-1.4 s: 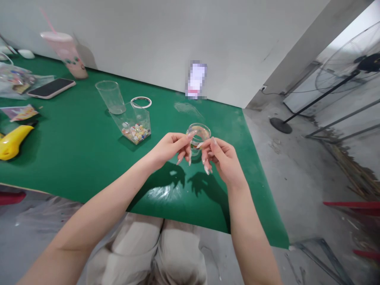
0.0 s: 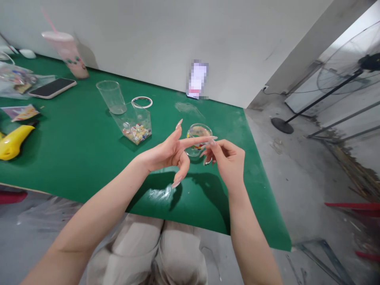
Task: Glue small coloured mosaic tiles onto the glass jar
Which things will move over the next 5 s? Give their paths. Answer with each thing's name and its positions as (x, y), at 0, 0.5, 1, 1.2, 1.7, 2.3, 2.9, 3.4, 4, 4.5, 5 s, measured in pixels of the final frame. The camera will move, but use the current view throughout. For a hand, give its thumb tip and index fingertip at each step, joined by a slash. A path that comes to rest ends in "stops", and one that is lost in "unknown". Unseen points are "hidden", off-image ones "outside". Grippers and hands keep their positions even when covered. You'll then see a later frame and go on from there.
left hand: (182, 121)/(212, 146) (187, 133)/(214, 149) (192, 141)/(214, 153) (200, 153)/(211, 151) (193, 145)/(213, 157) (181, 135)/(209, 148) (173, 129)/(216, 152) (166, 140)/(221, 162) (174, 219)/(195, 158) (181, 220)/(192, 156) (154, 185)/(196, 160)
right hand: (208, 140)/(206, 151) (215, 138)/(208, 152) (205, 145)/(210, 153) (206, 142)/(207, 154) (202, 147)/(209, 156) (207, 141)/(205, 153) (266, 228)/(261, 249) (258, 231)/(255, 211) (209, 171)/(198, 161) (203, 168)/(195, 157) (210, 168)/(203, 157)

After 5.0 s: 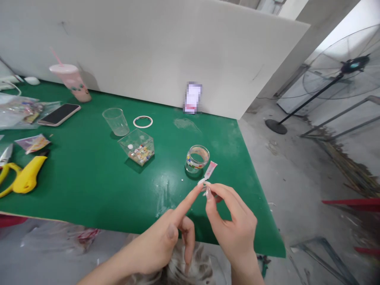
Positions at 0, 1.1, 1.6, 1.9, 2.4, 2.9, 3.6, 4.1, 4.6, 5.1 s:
left hand: (172, 225)/(199, 187) (149, 181)/(195, 178) (150, 176)/(153, 174) (130, 158)/(124, 144) (136, 146)/(142, 144) (148, 156)/(142, 159) (144, 158)/(138, 159) (140, 152)/(145, 157) unknown
right hand: (211, 197)/(205, 189) (203, 207)/(210, 217) unknown

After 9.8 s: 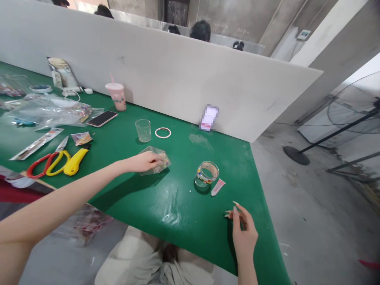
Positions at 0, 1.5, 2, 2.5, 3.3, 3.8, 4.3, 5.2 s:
clear plastic box of mosaic tiles: hidden (149, 167) (154, 163) (159, 158) stops

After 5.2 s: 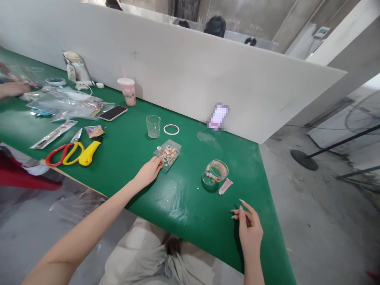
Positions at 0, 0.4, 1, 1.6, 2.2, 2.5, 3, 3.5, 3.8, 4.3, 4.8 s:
small mosaic tile: hidden hidden hidden hidden (206, 203) (205, 204) (205, 201) (202, 201) (202, 195) (203, 192) (202, 189)
left hand: (161, 165)/(163, 166) (163, 166)/(158, 164) (161, 165)/(158, 171) (202, 211)/(197, 214) (208, 210)/(196, 206) (207, 212)/(195, 206) (208, 205)/(198, 205) (207, 195)/(196, 216) (205, 188)/(196, 209) (207, 188)/(197, 202) (205, 184)/(198, 197)
right hand: (241, 209)/(242, 203) (240, 209)/(241, 203) (241, 210)/(241, 203) (209, 203)/(197, 217) (207, 199)/(202, 209) (204, 202)/(199, 211) (203, 199)/(204, 209) (200, 202)/(204, 213) (200, 194)/(206, 206) (203, 189)/(201, 202) (224, 182)/(227, 196)

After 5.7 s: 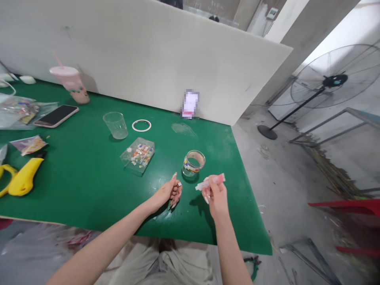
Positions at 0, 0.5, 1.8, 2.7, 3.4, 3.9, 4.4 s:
pink glue tube: (211, 182) (195, 181) stops
left hand: (178, 174)/(179, 193) (181, 177)/(179, 195) (181, 177)/(179, 195) (181, 177)/(179, 196) (182, 178)/(179, 196) stops
right hand: (209, 178)/(207, 182) (191, 175)/(188, 177) (190, 178)/(191, 183) stops

